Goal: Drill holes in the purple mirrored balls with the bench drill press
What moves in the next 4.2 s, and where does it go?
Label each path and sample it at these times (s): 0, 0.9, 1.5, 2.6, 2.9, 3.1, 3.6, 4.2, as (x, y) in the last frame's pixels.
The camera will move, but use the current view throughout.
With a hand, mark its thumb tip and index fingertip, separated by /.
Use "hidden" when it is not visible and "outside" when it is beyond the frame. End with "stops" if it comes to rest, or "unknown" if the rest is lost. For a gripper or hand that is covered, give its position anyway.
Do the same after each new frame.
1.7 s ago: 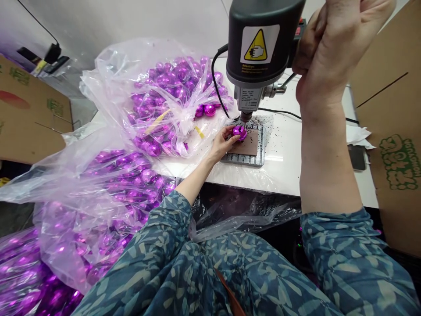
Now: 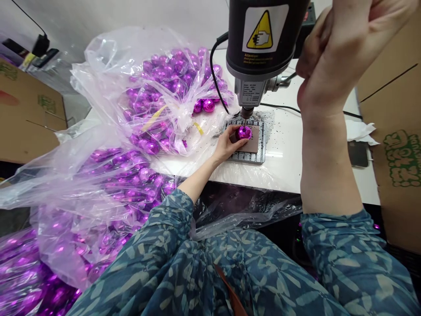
purple mirrored ball: (209, 105) (209, 105) (209, 105) (212, 104) (215, 115) (228, 126) (239, 131) (245, 132)
left hand: (249, 139)/(242, 128) (250, 139)/(242, 128) (249, 139)/(243, 128) (218, 106)/(217, 100) (217, 112)/(215, 107) (228, 123)/(227, 126) (242, 134)/(238, 125) (247, 140)/(243, 126)
right hand: outside/(299, 38) (312, 72)/(300, 113) (310, 60)/(299, 106) outside/(343, 10) outside/(352, 1) outside/(356, 3) outside/(354, 6) outside/(336, 35)

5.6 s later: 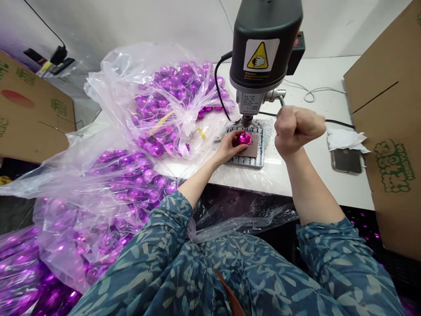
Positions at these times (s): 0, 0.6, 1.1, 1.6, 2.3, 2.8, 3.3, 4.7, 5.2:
drill press feed lever: (282, 101) (288, 85) (289, 82) (289, 84) (288, 85) (288, 84) (288, 84) (281, 99) (281, 102)
purple mirrored ball: (245, 139) (235, 159) (226, 205) hidden hidden hidden hidden hidden hidden
purple mirrored ball: hidden hidden hidden (217, 113) (223, 122) (232, 137) (241, 137) stops
left hand: (248, 146)/(245, 133) (242, 167)/(239, 155) (215, 114)/(224, 111) (220, 112)/(219, 111) (222, 120)/(221, 117) (232, 137)/(229, 132) (244, 143)/(239, 132) (249, 145)/(243, 133) (248, 145)/(243, 132)
right hand: (284, 110)/(288, 130) outside/(324, 33) outside/(325, 35) outside/(327, 35) outside/(325, 32) outside/(336, 27) outside/(305, 44) (293, 97)/(296, 126) (287, 101)/(288, 129)

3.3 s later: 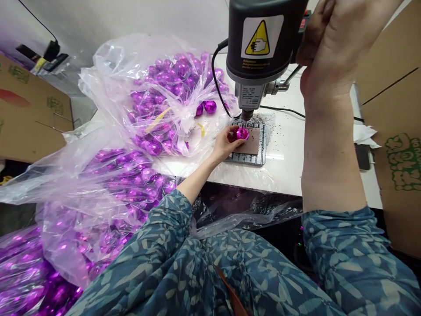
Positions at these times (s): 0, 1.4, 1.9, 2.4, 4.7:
drill press feed lever: (293, 74) (285, 91) (285, 94) (292, 76) (291, 80)
purple mirrored ball: (242, 133) (245, 135) (245, 134) (235, 179) hidden
purple mirrored ball: (210, 107) (210, 107) (210, 107) (210, 107) (245, 135)
left hand: (245, 140)/(240, 128) (250, 142)/(244, 129) (249, 142)/(244, 128) (241, 178)/(240, 166) (248, 142)/(242, 129)
right hand: outside/(315, 24) (299, 87)/(301, 121) (292, 93)/(292, 124) outside/(341, 21) outside/(337, 38)

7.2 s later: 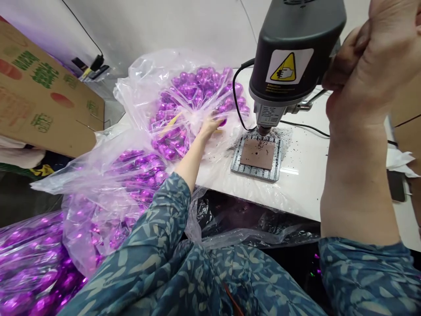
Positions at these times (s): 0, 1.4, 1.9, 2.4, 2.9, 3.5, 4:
drill press feed lever: (317, 96) hidden (318, 98) (311, 111) (308, 112) (312, 106) (317, 97)
purple mirrored ball: (221, 120) (253, 147) (260, 149) (260, 150) (260, 149) (260, 149) (245, 204)
left hand: (224, 119)/(223, 116) (255, 149)/(251, 138) (263, 156)/(259, 142) (263, 156)/(257, 142) (263, 157)/(257, 143) (263, 155)/(257, 142) (247, 156)/(243, 153)

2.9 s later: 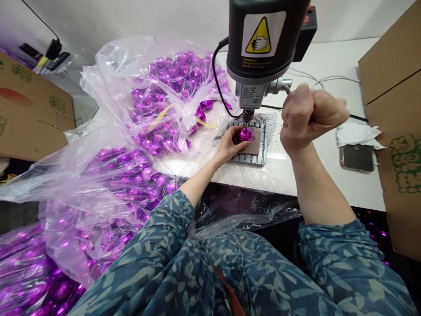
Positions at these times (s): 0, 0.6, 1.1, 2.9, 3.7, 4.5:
drill press feed lever: (287, 89) (291, 82) (296, 73) (294, 75) (295, 75) (288, 89)
purple mirrored ball: (246, 134) (246, 134) (236, 187) hidden hidden hidden
left hand: (251, 142)/(244, 129) (250, 141)/(244, 129) (234, 143)/(231, 140) (241, 135)/(237, 123) (250, 142)/(241, 129) (250, 143)/(242, 130)
right hand: (298, 90)/(300, 122) outside/(318, 68) outside/(355, 2) outside outside/(357, 3) (309, 77)/(300, 116)

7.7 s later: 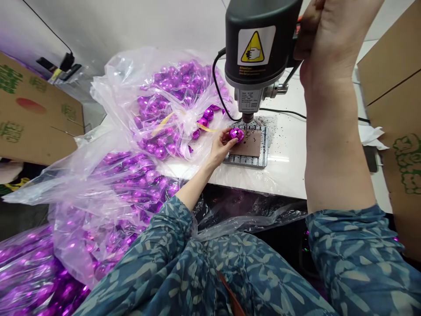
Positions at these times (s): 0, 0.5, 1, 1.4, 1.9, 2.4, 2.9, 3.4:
drill press feed lever: (291, 74) (291, 75) (291, 77) (282, 90) (283, 95) (283, 96) (289, 82) (290, 81)
purple mirrored ball: (236, 135) (245, 137) (245, 137) (246, 137) (245, 137) (245, 137) (240, 141) (241, 198)
left hand: (238, 138)/(233, 128) (248, 146)/(241, 132) (251, 143)/(243, 132) (251, 143)/(243, 133) (251, 143)/(243, 132) (251, 143)/(243, 132) (249, 148)/(239, 139) (211, 126)/(214, 121)

